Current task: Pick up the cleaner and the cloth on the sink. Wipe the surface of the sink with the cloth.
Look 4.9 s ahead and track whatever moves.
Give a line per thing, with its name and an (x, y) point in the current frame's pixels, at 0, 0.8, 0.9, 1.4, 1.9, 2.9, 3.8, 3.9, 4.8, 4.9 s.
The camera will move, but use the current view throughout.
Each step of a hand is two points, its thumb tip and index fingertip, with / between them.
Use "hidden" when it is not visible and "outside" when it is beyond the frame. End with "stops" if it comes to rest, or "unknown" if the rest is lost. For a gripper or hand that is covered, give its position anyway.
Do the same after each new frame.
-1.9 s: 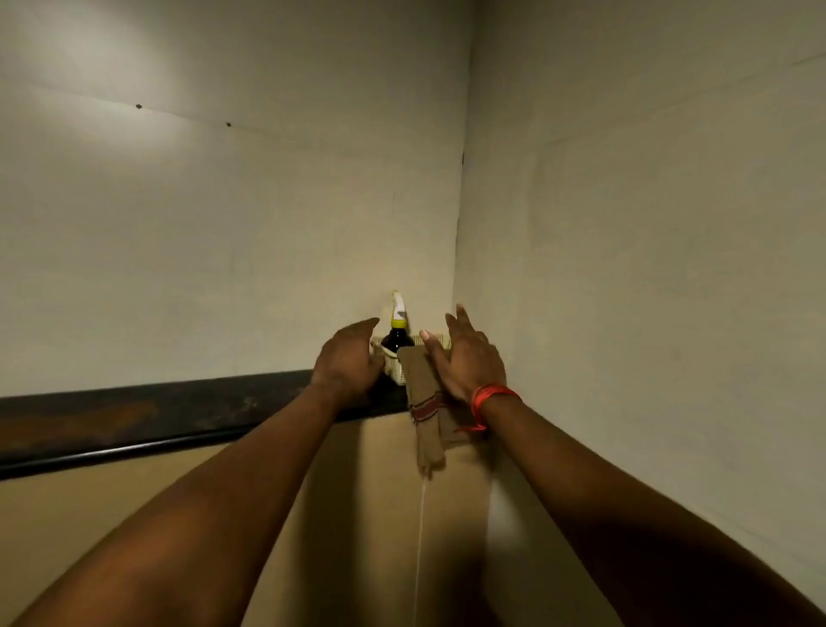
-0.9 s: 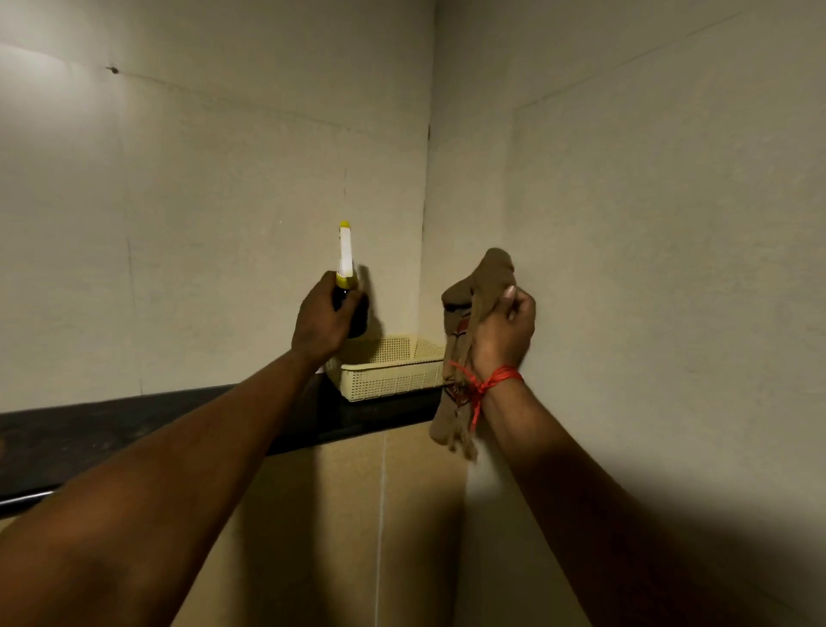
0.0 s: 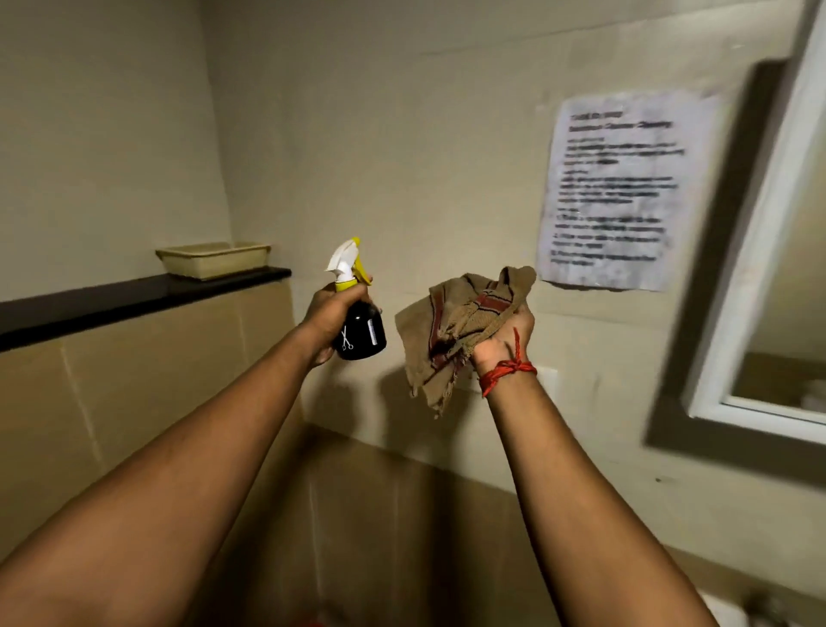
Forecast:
black spray bottle with white and yellow trigger: (356, 318) (653, 612) outside outside outside outside outside outside outside outside
brown cloth with red stripe: (454, 328) outside outside outside (765, 616) (675, 606) outside outside outside outside
left hand: (375, 306)/(381, 297) (697, 619)/(690, 606) outside outside outside outside outside outside outside outside
right hand: (500, 278)/(488, 293) outside outside outside outside/(784, 601) (668, 611)/(657, 578) outside outside/(579, 624) (611, 615)/(609, 614) outside

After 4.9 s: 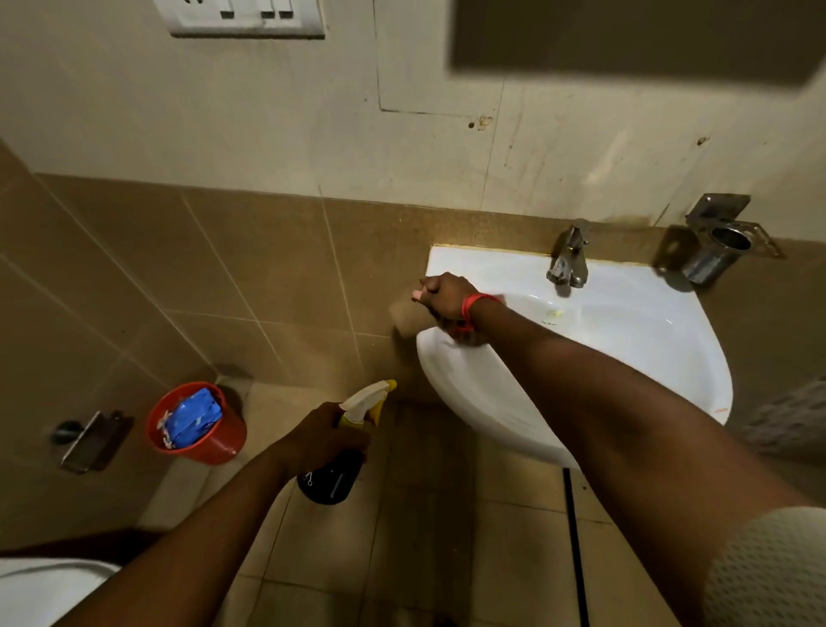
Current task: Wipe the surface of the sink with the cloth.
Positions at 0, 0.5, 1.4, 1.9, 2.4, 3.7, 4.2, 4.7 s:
black spray bottle with white and yellow trigger: (336, 460) (338, 508) (339, 462) (340, 456) (434, 513) (488, 410) (495, 401) (549, 387)
brown cloth with red stripe: (423, 314) (497, 445) (453, 330) (457, 364) (564, 452) hidden hidden (643, 424)
left hand: (368, 446)/(367, 437) (368, 495)/(385, 466) (366, 454)/(372, 421) (371, 448)/(373, 418) (462, 498)/(488, 474) (523, 405)/(530, 387) (517, 389)/(529, 386) (581, 380)/(585, 370)
right hand: (416, 296)/(421, 304) (517, 458)/(505, 419) (418, 304)/(461, 280) (430, 358)/(455, 324) (574, 472)/(560, 434) unknown

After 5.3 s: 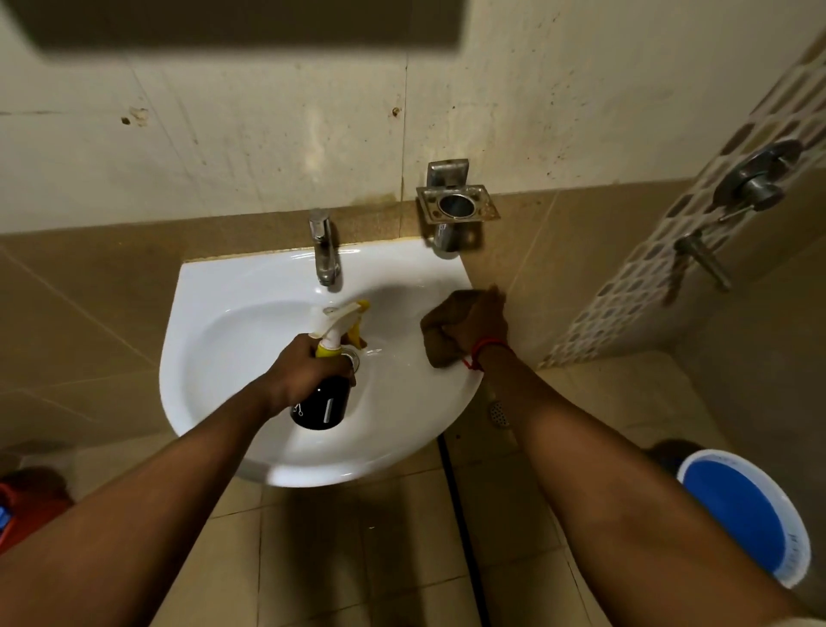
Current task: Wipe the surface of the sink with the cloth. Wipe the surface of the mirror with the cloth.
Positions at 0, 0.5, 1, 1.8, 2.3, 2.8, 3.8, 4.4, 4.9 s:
black spray bottle with white and yellow trigger: (325, 385) (330, 404) (321, 356) (290, 388) (129, 568) outside hidden hidden hidden
brown cloth with red stripe: (449, 326) (421, 408) (423, 299) (436, 327) (350, 444) (98, 363) hidden hidden hidden
left hand: (348, 371)/(359, 354) (356, 383)/(360, 376) (340, 339)/(343, 323) (315, 372)/(315, 352) (163, 537)/(185, 500) outside unknown
right hand: (445, 328)/(476, 301) (427, 401)/(439, 401) (418, 261)/(440, 251) (424, 325)/(453, 318) (355, 443)/(344, 447) (133, 350)/(132, 352) unknown

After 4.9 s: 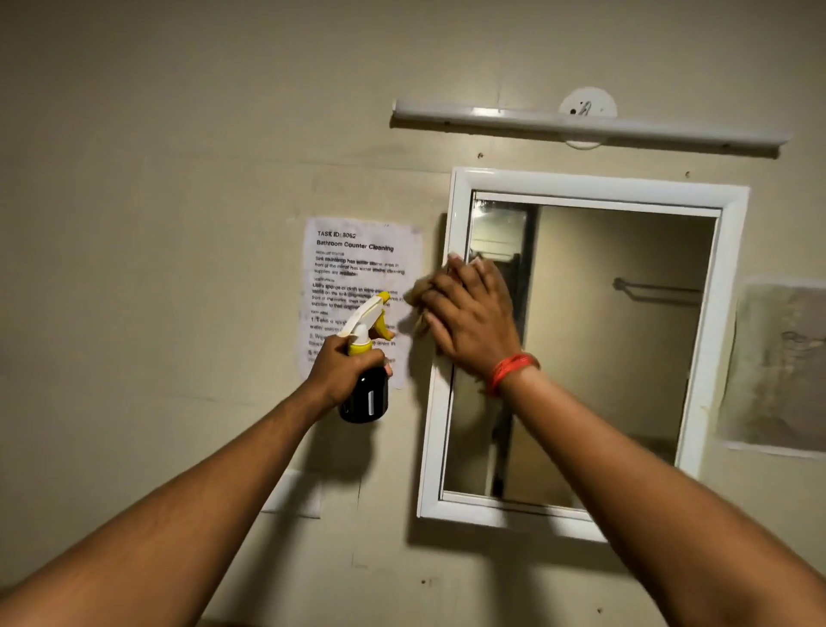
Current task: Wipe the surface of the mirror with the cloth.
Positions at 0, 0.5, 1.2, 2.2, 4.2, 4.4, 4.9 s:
black spray bottle with white and yellow trigger: (364, 380) (353, 432) (338, 416) (344, 541) (301, 546) (306, 556) (359, 594)
brown cloth with red stripe: (439, 295) (435, 465) (435, 217) (434, 615) (408, 529) (437, 539) (581, 577)
left hand: (380, 361)/(387, 346) (370, 412)/(378, 396) (355, 401)/(370, 375) (370, 530)/(392, 497) (336, 528)/(348, 515) (342, 542)/(358, 522) (398, 576)/(413, 551)
right hand: (431, 310)/(429, 292) (424, 499)/(414, 472) (440, 237)/(445, 208) (460, 605)/(448, 577) (411, 502)/(405, 505) (433, 505)/(420, 507) (624, 533)/(611, 528)

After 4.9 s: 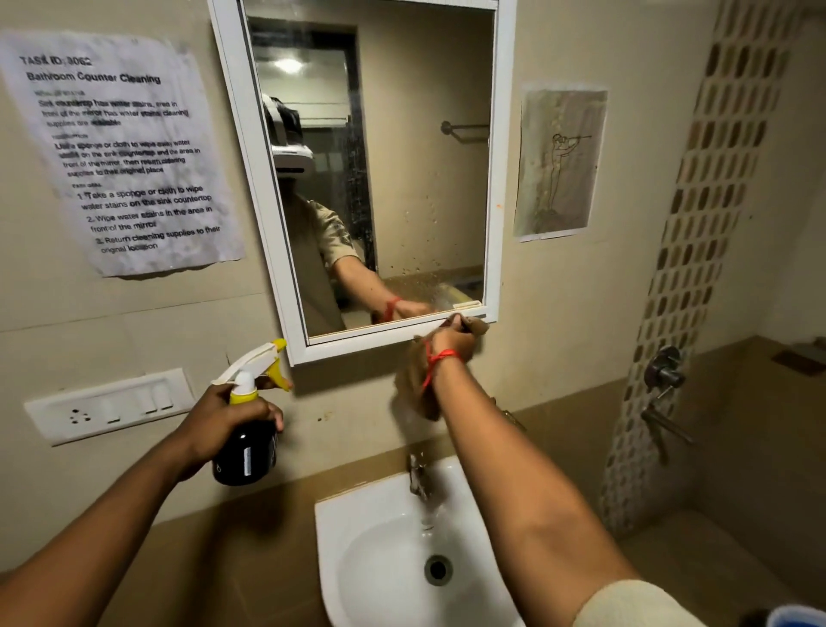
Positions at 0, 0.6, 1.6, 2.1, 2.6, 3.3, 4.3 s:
black spray bottle with white and yellow trigger: (245, 436) (370, 380) (344, 407) (394, 399) (410, 384) (442, 308) (429, 272)
brown cloth with red stripe: (432, 362) (500, 325) (419, 447) (511, 551) (541, 410) (514, 271) (500, 110)
left hand: (277, 408)/(288, 389) (393, 363)/(392, 359) (363, 378)/(370, 363) (417, 376)/(424, 360) (433, 362)/(442, 349) (453, 293)/(467, 291) (441, 256)/(454, 255)
right hand: (457, 321)/(448, 321) (501, 313)/(496, 313) (432, 380)/(427, 377) (469, 478)/(481, 497) (518, 369)/(541, 355) (507, 275)/(499, 259) (493, 112)/(482, 99)

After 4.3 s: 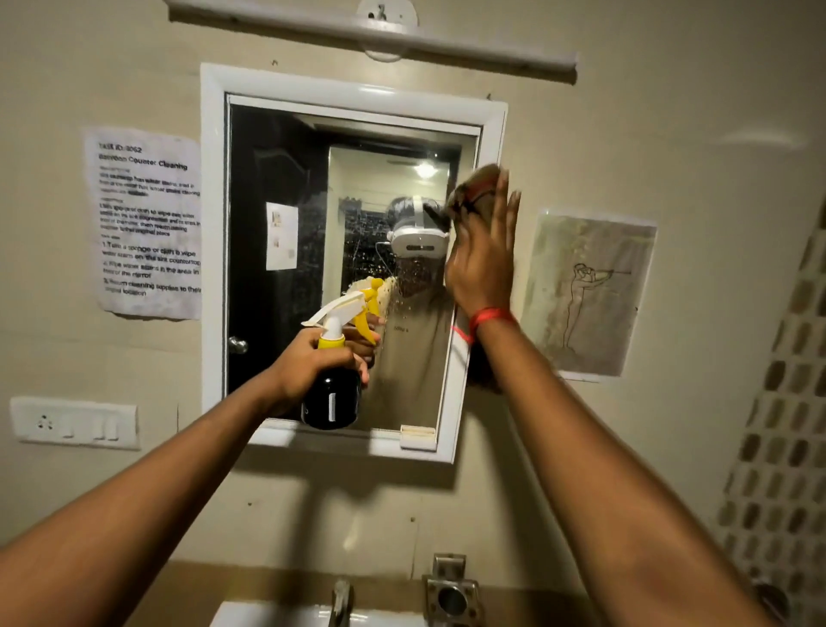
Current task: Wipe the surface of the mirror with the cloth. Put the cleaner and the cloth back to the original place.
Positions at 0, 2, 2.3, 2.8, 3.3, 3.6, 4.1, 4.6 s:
black spray bottle with white and yellow trigger: (332, 381) (386, 176) (254, 175) outside outside outside outside outside
brown cloth with red stripe: (475, 226) (455, 253) (442, 207) (197, 197) (337, 213) (528, 322) (434, 356) outside
left hand: (358, 367)/(366, 370) (414, 144)/(411, 160) (269, 140)/(281, 149) (5, 174)/(42, 171) outside outside/(2, 234) (5, 259)/(31, 258) outside
right hand: (464, 227)/(456, 213) (458, 157)/(499, 128) (421, 100)/(442, 69) (192, 93)/(202, 89) (416, 120)/(422, 113) (520, 238)/(518, 238) (378, 229)/(410, 250) outside

